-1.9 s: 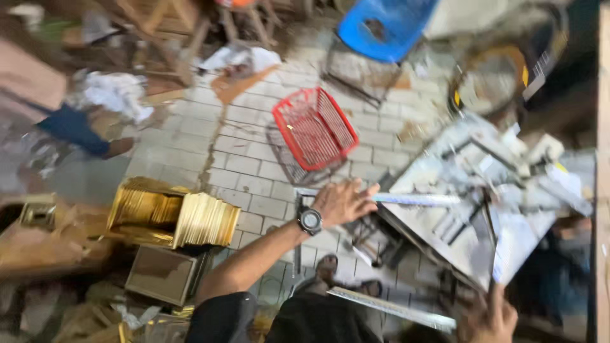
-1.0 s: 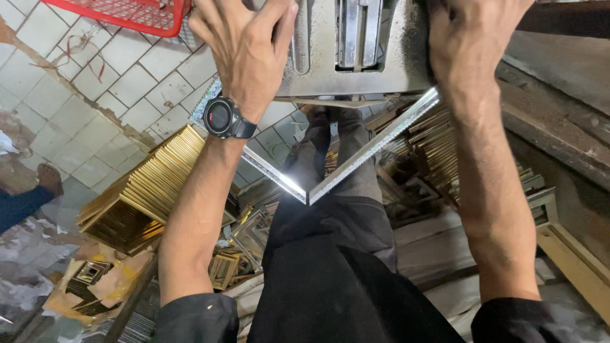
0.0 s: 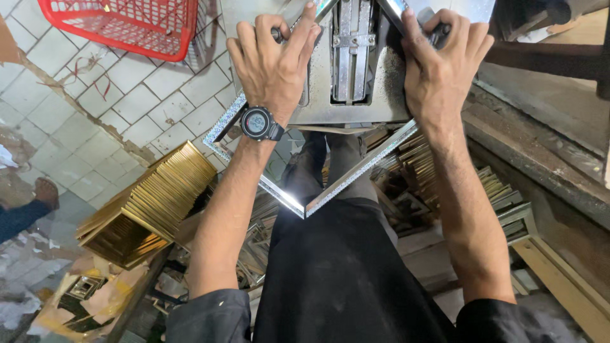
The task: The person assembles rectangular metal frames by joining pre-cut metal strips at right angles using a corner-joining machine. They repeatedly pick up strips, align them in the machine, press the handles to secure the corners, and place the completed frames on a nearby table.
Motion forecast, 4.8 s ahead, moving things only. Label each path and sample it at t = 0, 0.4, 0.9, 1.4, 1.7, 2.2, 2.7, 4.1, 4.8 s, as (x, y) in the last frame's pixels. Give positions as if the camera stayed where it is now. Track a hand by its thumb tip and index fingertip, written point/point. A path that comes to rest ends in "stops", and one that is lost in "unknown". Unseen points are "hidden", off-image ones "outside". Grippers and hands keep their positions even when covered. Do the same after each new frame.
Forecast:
silver rectangular frame: (319, 91) (324, 97) (334, 105) (331, 97) (332, 102) (329, 94) (272, 118) (334, 97) (333, 108)
left hand: (315, 29)/(312, 2) (319, 32)/outside (322, 32)/(315, 13) (319, 20)/outside (318, 22)/outside (291, 109)/(246, 104) (188, 201)/(202, 191) (321, 30)/outside (326, 27)/(323, 4)
right hand: (419, 43)/(409, 16) (418, 41)/(409, 15) (414, 45)/(411, 22) (411, 23)/outside (406, 28)/outside (400, 41)/outside (398, 64)/(409, 9) (417, 30)/(415, 5) (407, 35)/(415, 22)

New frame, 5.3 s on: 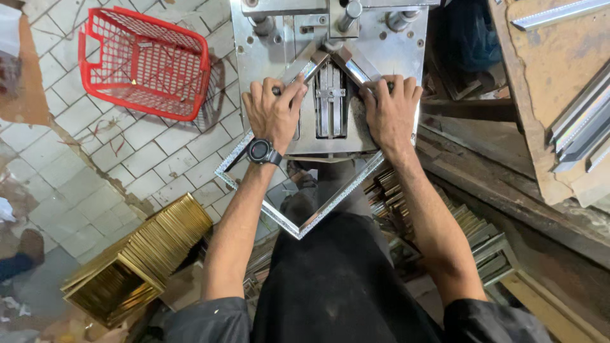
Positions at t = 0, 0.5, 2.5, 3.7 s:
long silver frame strip: hidden hidden outside (575, 51)
left hand: (306, 92)/(304, 79) (304, 99)/(291, 73) (345, 107)/(338, 94) (340, 99)/(339, 88)

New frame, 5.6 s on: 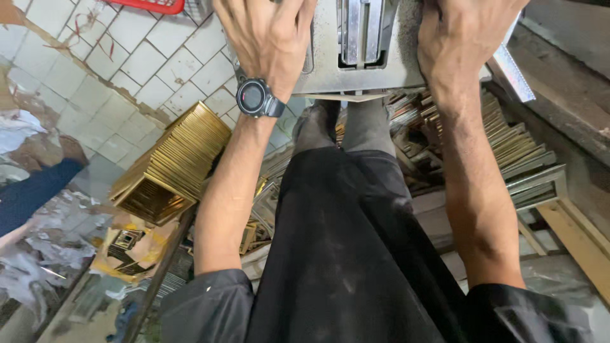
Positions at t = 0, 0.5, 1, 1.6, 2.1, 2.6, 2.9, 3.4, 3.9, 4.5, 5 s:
long silver frame strip: hidden hidden (472, 36) (457, 8) (432, 15) outside outside stops
short silver frame strip: hidden hidden hidden outside (313, 23) hidden hidden hidden hidden hidden hidden
short silver frame strip: hidden hidden hidden hidden hidden hidden outside outside (318, 13) outside outside
long silver frame strip: hidden hidden hidden hidden hidden hidden outside outside (495, 99) (469, 15) (481, 19)

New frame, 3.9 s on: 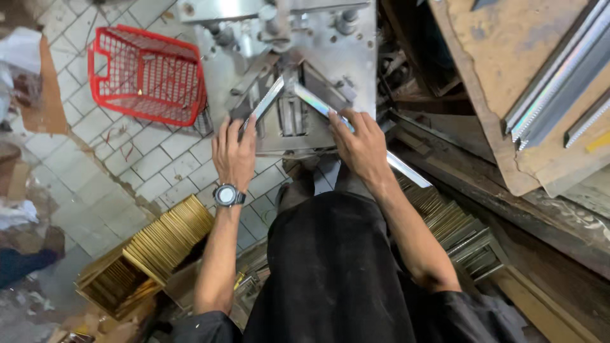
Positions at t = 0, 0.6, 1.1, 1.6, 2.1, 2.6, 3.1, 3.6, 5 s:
long silver frame strip: (589, 119) (589, 119) (589, 119) (589, 119) (589, 119) (589, 119) (589, 119) outside (344, 94)
short silver frame strip: (264, 102) (267, 79) (273, 79) (276, 86) (277, 83) (266, 86) (239, 188) (302, 172) (233, 225)
long silver frame strip: (360, 133) (350, 101) (355, 102) (359, 108) (356, 105) (337, 98) (298, 157) (355, 149) (233, 138)
left hand: (254, 138)/(253, 120) (269, 98)/(264, 82) (275, 93)/(271, 79) (278, 102)/(276, 86) (278, 95)/(276, 80) (266, 115)/(261, 102) (292, 153)/(295, 139) (353, 139)/(355, 127) (242, 144)/(246, 124)
right hand: (335, 133)/(334, 117) (342, 94)/(321, 74) (338, 90)/(326, 73) (338, 97)/(331, 83) (332, 91)/(344, 72) (354, 124)/(371, 92) (504, 91)/(529, 73) outside (343, 131)/(336, 112)

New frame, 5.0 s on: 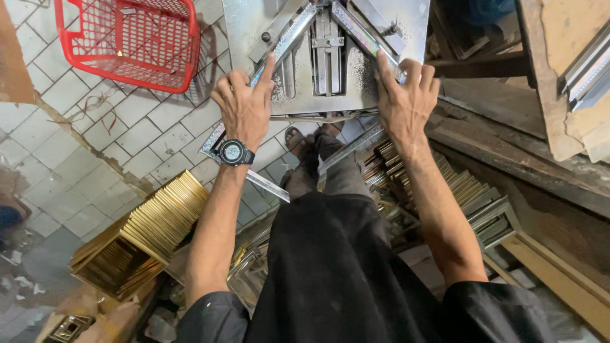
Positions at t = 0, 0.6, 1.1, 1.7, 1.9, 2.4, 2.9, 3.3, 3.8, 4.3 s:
silver rectangular frame: hidden (310, 92) (316, 93) (316, 96) (309, 92) (305, 91) (306, 85) (304, 85) (302, 82) (291, 85)
left hand: (268, 85)/(277, 60) (292, 46)/(287, 21) (296, 39)/(293, 26) (299, 41)/(298, 18) (293, 38)/(291, 16) (294, 27)/(288, 9) (295, 22)/(288, 8) (291, 19)/(286, 3) (292, 15)/outside (276, 168)/(271, 162)
right hand: (383, 79)/(382, 54) (374, 53)/(359, 31) (373, 55)/(361, 32) (377, 57)/(373, 44) (370, 50)/(366, 35) (369, 35)/(360, 5) (358, 26)/(357, 8) (357, 25)/(355, 7) (356, 21)/(356, 6) (345, 46)/outside

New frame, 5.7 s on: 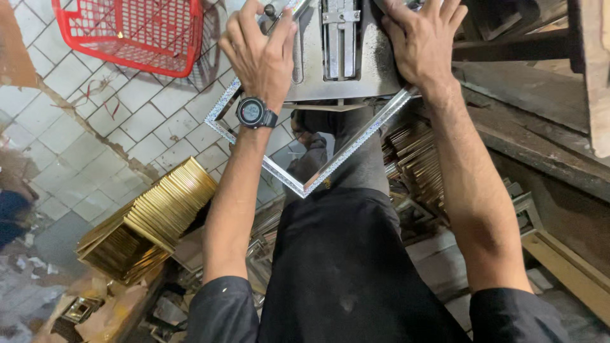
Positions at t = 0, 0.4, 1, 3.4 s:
left hand: (292, 28)/(286, 9) (295, 12)/(288, 2) (301, 9)/outside (352, 2)/outside

